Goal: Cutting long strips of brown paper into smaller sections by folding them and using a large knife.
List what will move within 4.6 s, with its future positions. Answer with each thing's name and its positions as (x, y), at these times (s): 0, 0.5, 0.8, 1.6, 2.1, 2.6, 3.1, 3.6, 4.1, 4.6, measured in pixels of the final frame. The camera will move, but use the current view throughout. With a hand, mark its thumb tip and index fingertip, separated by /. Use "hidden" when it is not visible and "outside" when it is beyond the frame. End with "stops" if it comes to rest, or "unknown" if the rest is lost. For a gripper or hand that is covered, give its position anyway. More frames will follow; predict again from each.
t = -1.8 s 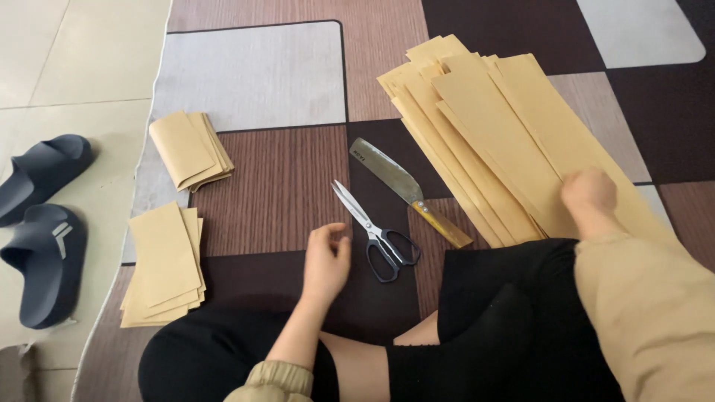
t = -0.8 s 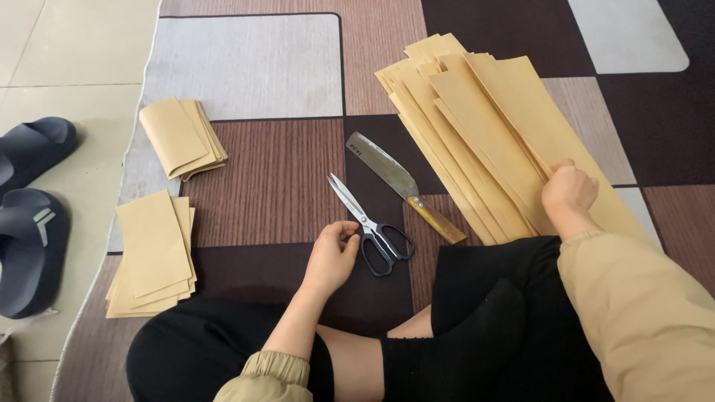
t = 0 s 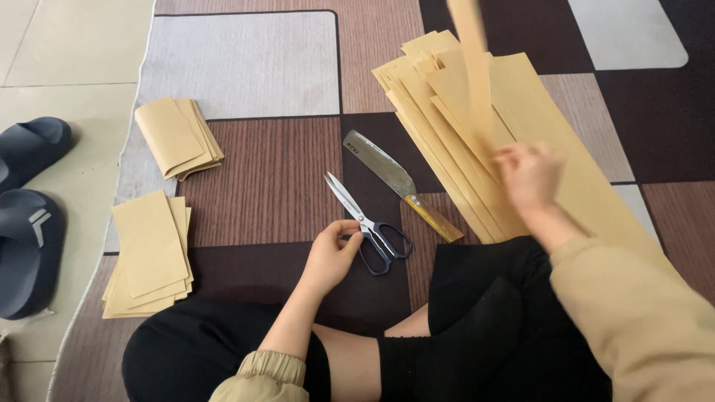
long brown paper strip: (480, 100) (376, 220) (382, 228) (383, 244) (349, 210) (353, 244) (363, 256) (365, 229) (359, 233) (392, 234)
left hand: (361, 237)/(359, 227) (366, 217)/(338, 189) (369, 220)/(360, 199) (351, 216)/(347, 212) (268, 187)/(332, 190) (310, 191)/(294, 197) (331, 217)/(332, 228) (319, 214)/(336, 222) (359, 215)/(354, 222) (391, 262)/(385, 254)
right hand: (497, 159)/(504, 153) (381, 238)/(376, 221) (387, 234)/(377, 220) (404, 208)/(391, 213) (389, 220)/(367, 226) (379, 263)/(376, 253) (382, 239)/(375, 229) (377, 261)/(372, 242) (378, 258)/(386, 246) (419, 188)/(414, 188)

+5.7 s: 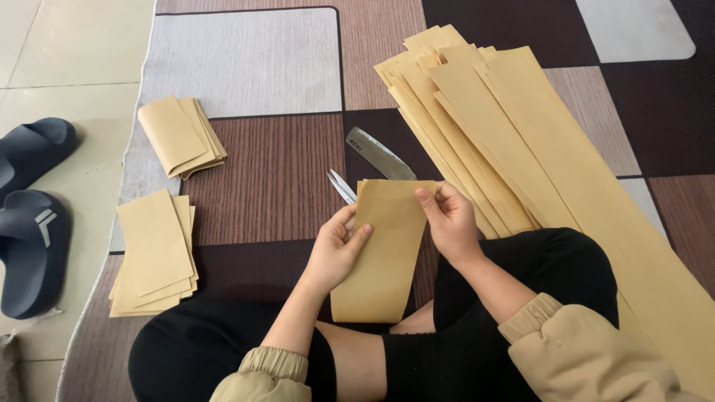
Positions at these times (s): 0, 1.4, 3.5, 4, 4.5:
long brown paper strip: (383, 248) (386, 253) hidden hidden (321, 185)
right hand: (416, 188)/(414, 201) (414, 193)/(429, 175) outside outside outside

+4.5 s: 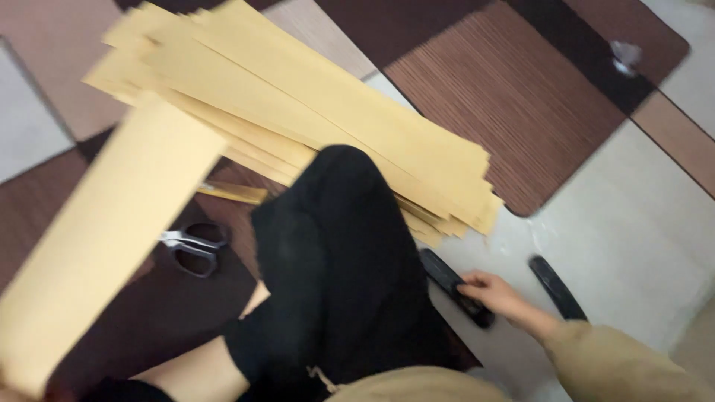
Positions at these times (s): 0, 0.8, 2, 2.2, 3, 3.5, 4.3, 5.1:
long brown paper strip: (106, 240) (69, 293) (82, 268) (45, 287) (88, 302) (75, 300) (78, 309) (119, 290)
large knife with wooden handle: (218, 191) (218, 191) (218, 191) (218, 191) (192, 177) (110, 192) (93, 243) (65, 272)
left hand: (89, 393)/(32, 363) (44, 339)/(39, 334) (46, 281)/(46, 266) (12, 300)/(28, 284) (24, 298)/(60, 288) outside/(37, 296) (7, 306)/(42, 303) (84, 286)/(97, 287)
right hand: (455, 289)/(455, 284) (80, 329)/(62, 311) (119, 175)/(120, 186) (217, 221)/(214, 219) (255, 212)/(255, 182) (206, 213)/(197, 180) (224, 230)/(204, 212) (215, 231)/(201, 209)

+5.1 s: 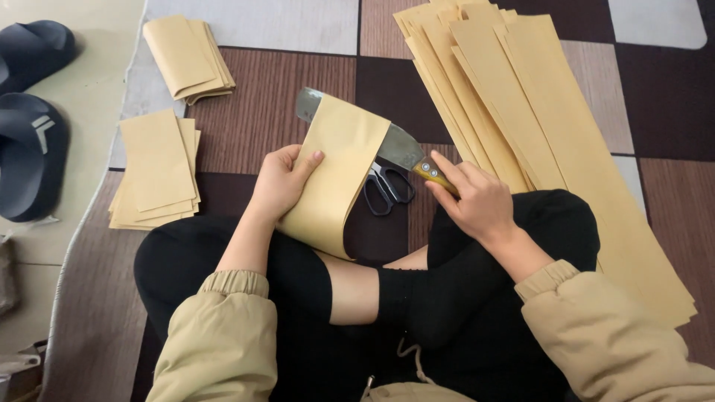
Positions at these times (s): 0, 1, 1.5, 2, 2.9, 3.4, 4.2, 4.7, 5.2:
long brown paper strip: (333, 173) (329, 166) (329, 166) (388, 166) (341, 136) (337, 140) (351, 158) (349, 163) (350, 164)
short brown paper strip: hidden hidden hidden (295, 143) (319, 166) stops
large knife with wooden handle: (393, 145) (414, 135) (420, 131) stops
left hand: (321, 153)/(320, 159) (308, 139)/(315, 150) (307, 134)/(316, 142) (290, 138)/(273, 139) (324, 152)/(333, 136) (322, 130)/(328, 137) (339, 147)/(337, 147) (331, 142)/(329, 142) (330, 145)/(329, 150)
right hand: (429, 184)/(434, 159) (434, 164)/(440, 149) (351, 207)/(361, 210) (410, 155)/(408, 155) (389, 171)/(383, 175) (385, 172)/(381, 181) (385, 178)/(383, 171) stops

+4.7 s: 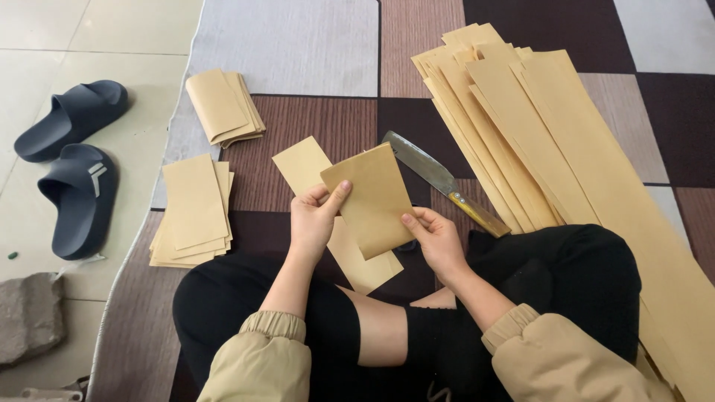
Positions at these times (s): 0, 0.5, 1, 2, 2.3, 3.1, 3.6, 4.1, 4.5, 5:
long brown paper strip: (370, 201) (371, 202) (371, 223) (397, 208) (396, 207) (303, 164) (277, 165) (293, 160) (335, 157) (340, 160)
large knife with wooden handle: (440, 180) (440, 180) (440, 180) (440, 180) (440, 180) (432, 161) (414, 185) (412, 188) (409, 167) (419, 153)
left hand: (353, 183)/(351, 183) (351, 185)/(350, 190) (349, 194)/(344, 177) (342, 192)/(350, 190) (341, 187)/(349, 184) (270, 204)/(274, 203) (252, 209)/(257, 204) (257, 197)/(262, 196) (287, 193)/(287, 192) (294, 193)/(294, 194)
right hand: (404, 215)/(401, 209) (404, 217)/(400, 212) (400, 224)/(397, 220) (456, 189)/(442, 199) (457, 188)/(451, 189) (452, 201)/(466, 182) (444, 216)/(442, 195) (441, 220)/(437, 198) (428, 207)/(429, 181) (427, 196)/(439, 187)

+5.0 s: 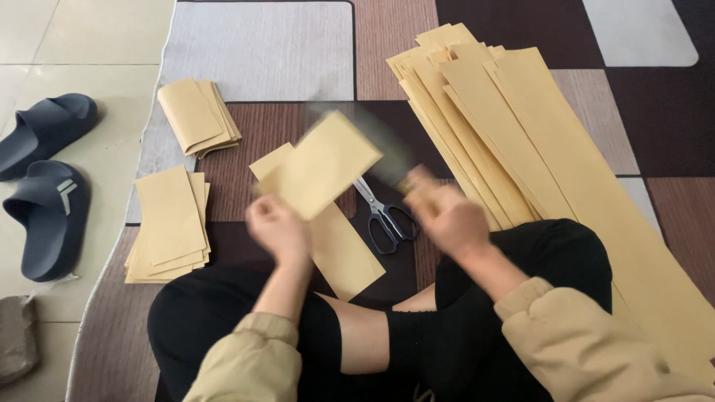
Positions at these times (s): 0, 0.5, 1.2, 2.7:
long brown paper strip: (318, 165) (232, 163) (179, 210) (184, 217)
short brown paper strip: (331, 234) (331, 234) (331, 234) (420, 193)
large knife with wooden handle: (391, 156) (433, 153) (425, 165) (436, 181)
left hand: (273, 200)/(274, 201) (210, 212)/(214, 214) (163, 226)/(154, 221) (364, 228)/(370, 218)
right hand: (406, 198)/(417, 188) (446, 189)/(457, 172) (438, 202)/(450, 189) (421, 210)/(408, 220)

